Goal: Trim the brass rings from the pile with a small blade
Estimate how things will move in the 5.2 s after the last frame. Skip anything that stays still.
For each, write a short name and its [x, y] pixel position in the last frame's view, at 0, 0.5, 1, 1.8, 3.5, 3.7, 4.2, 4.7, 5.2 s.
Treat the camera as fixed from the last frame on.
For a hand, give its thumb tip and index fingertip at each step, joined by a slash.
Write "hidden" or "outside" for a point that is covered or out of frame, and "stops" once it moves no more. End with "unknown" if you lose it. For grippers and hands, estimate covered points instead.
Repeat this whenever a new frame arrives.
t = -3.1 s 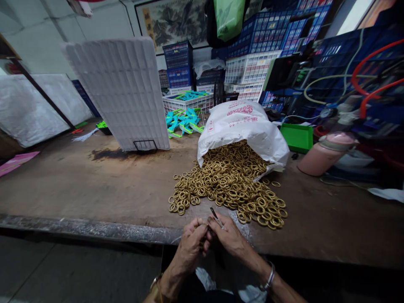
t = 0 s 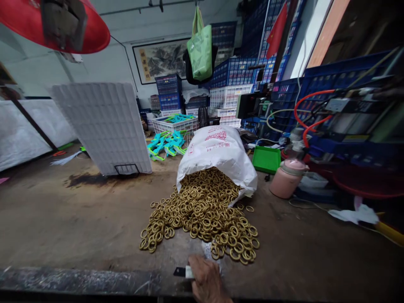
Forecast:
small blade with white-wrapped handle: [185, 272] [184, 274] [191, 272] [235, 225] [225, 215] [237, 220] [240, 254] [232, 258] [205, 269]
brass ring: hidden hidden hidden hidden hidden hidden hidden [219, 260] [193, 290]
right hand: [199, 280]/[190, 271] [196, 278]/[190, 271] [205, 280]/[193, 268] [235, 227]/[235, 221] [226, 217]/[222, 208] [236, 223]/[231, 216] [238, 258]/[238, 255] [222, 258]/[224, 265] [193, 279]/[194, 282]

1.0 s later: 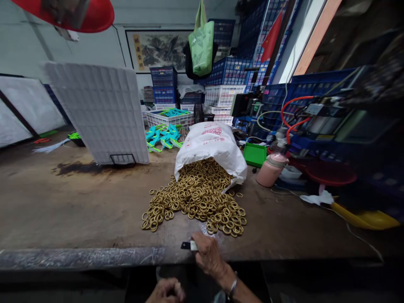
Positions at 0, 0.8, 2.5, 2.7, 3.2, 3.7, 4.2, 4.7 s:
small blade with white-wrapped handle: [190, 246] [227, 207] [219, 199] [230, 203] [231, 230] [226, 231] [204, 239] [205, 249]
brass ring: hidden hidden hidden hidden hidden [215, 234] [195, 255] [193, 255]
left hand: [181, 297]/[180, 301] [164, 203]/[159, 196] unknown
right hand: [202, 251]/[192, 243] [228, 209]/[228, 205] [220, 201]/[216, 194] [229, 205]/[224, 200] [229, 233]/[230, 231] [218, 231]/[219, 237] [195, 247]/[195, 250] [196, 246]/[197, 254]

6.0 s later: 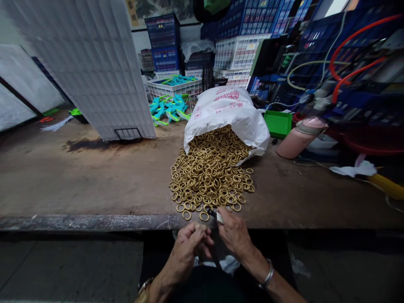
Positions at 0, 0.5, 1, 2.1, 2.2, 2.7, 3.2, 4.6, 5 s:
small blade with white-wrapped handle: [216, 215] [206, 212] [221, 211] [216, 217] [211, 221] [220, 211] [202, 216] [208, 221] [202, 224]
brass ring: hidden hidden [205, 216] [203, 219] [202, 218] [203, 226] hidden hidden hidden
left hand: [204, 228]/[209, 237] [195, 220]/[197, 230] [205, 215]/[206, 210] [201, 217]/[202, 226] [202, 217]/[201, 225] [199, 223]/[200, 231] [181, 215]/[185, 215] [195, 219]/[195, 225] [196, 220]/[194, 227]
right hand: [223, 219]/[216, 218] [217, 217]/[208, 210] [210, 211]/[212, 218] [211, 216]/[209, 221] [213, 224]/[207, 224] [224, 217]/[217, 216] [208, 218]/[202, 210] [206, 222]/[202, 226] [207, 227]/[200, 226]

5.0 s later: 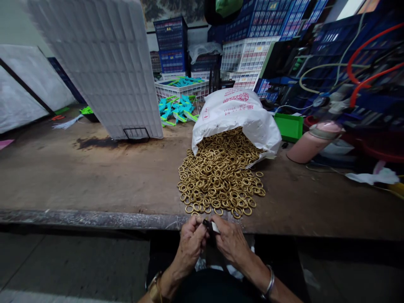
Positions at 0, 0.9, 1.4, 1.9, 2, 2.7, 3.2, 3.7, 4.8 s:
small blade with white-wrapped handle: [211, 226] [192, 220] [201, 217] [210, 219] [211, 218] [212, 222] [205, 227] [220, 212] [216, 209]
bunch of brass rings: hidden [162, 235] [179, 237] hidden hidden hidden hidden [191, 242] [195, 239]
left hand: [208, 222]/[205, 229] [163, 217]/[166, 219] [183, 219]/[184, 222] [202, 223]/[200, 229] [201, 223]/[201, 230] [198, 220]/[198, 228] [199, 223]/[197, 233] [195, 221]/[198, 230] [202, 220]/[201, 229]
right hand: [217, 230]/[210, 228] [198, 221]/[194, 210] [205, 220]/[200, 217] [202, 217]/[204, 225] [203, 217]/[205, 227] [209, 224]/[206, 229] [214, 233]/[206, 229] [223, 215]/[223, 213] [220, 211]/[217, 207]

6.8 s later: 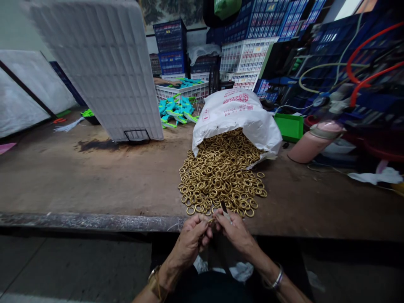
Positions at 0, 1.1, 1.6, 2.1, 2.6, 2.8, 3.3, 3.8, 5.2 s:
small blade with white-wrapped handle: [226, 213] [219, 213] [217, 211] [218, 212] [220, 214] [218, 214] [223, 215] [211, 226] [225, 208]
bunch of brass rings: hidden [194, 240] [194, 238] [193, 226] [196, 229] stops
left hand: [208, 219]/[210, 227] [199, 220]/[202, 226] [197, 221]/[198, 226] [205, 220]/[206, 215] [208, 223]/[213, 225] [209, 225]/[214, 227] [207, 222]/[208, 228] [207, 221]/[206, 228] [200, 210]/[202, 209]
right hand: [215, 215]/[215, 223] [222, 215]/[221, 214] [220, 214]/[219, 213] unknown

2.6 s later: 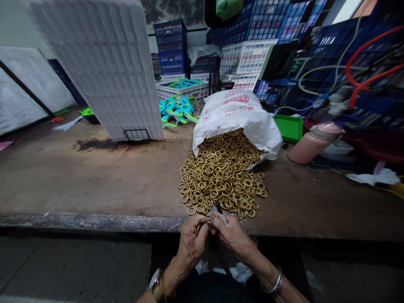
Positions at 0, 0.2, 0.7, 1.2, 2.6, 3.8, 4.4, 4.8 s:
small blade with white-wrapped handle: [221, 215] [220, 215] [224, 215] [212, 226] [226, 208] [221, 216] stops
left hand: [209, 224]/[215, 226] [211, 225]/[215, 228] [209, 222]/[209, 229] [208, 221]/[207, 228] [202, 210]/[203, 209] [203, 214]/[205, 219] [210, 218]/[211, 226] [210, 220]/[209, 228]
right hand: [211, 214]/[212, 226] [210, 216]/[212, 225] [214, 214]/[213, 223] [220, 232]/[210, 229] [214, 206]/[213, 212] [210, 214]/[212, 225] [212, 213]/[213, 223] [211, 215]/[212, 221]

